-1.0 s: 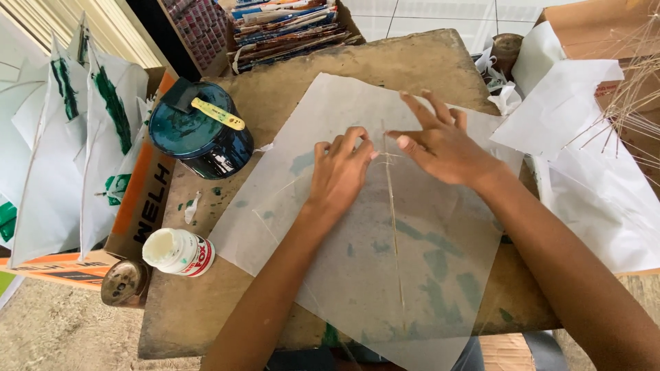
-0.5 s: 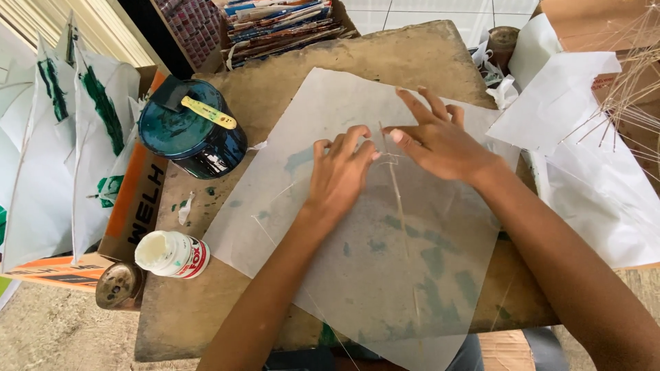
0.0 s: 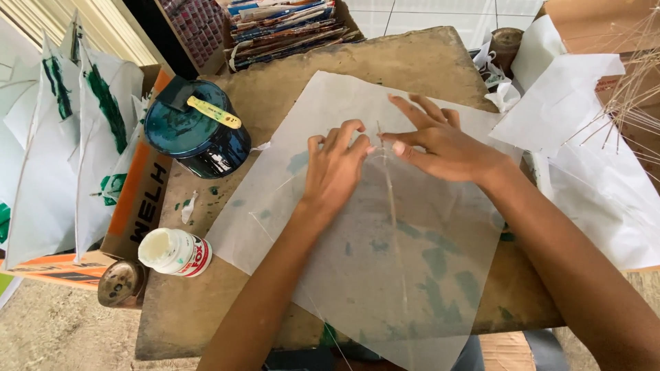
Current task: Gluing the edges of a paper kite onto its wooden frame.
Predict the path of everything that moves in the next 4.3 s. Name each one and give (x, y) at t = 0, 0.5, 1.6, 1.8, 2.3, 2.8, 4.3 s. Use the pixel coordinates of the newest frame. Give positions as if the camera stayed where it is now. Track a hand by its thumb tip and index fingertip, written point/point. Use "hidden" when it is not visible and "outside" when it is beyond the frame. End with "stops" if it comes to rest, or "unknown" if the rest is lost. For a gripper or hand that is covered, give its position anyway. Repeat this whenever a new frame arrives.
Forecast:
thin wooden kite frame with string: (395, 222) (416, 230) (406, 210) stops
left hand: (368, 149)/(363, 152) (386, 157)/(379, 160) (348, 141)/(346, 129) (307, 142)/(310, 131) (141, 219)/(154, 209) (136, 226)/(161, 214) (58, 253)/(93, 218)
right hand: (394, 146)/(380, 143) (395, 141)/(390, 139) (392, 142)/(372, 126) (349, 158)/(329, 137) (188, 260)/(177, 233) (185, 290)/(180, 262) (238, 236)/(211, 204)

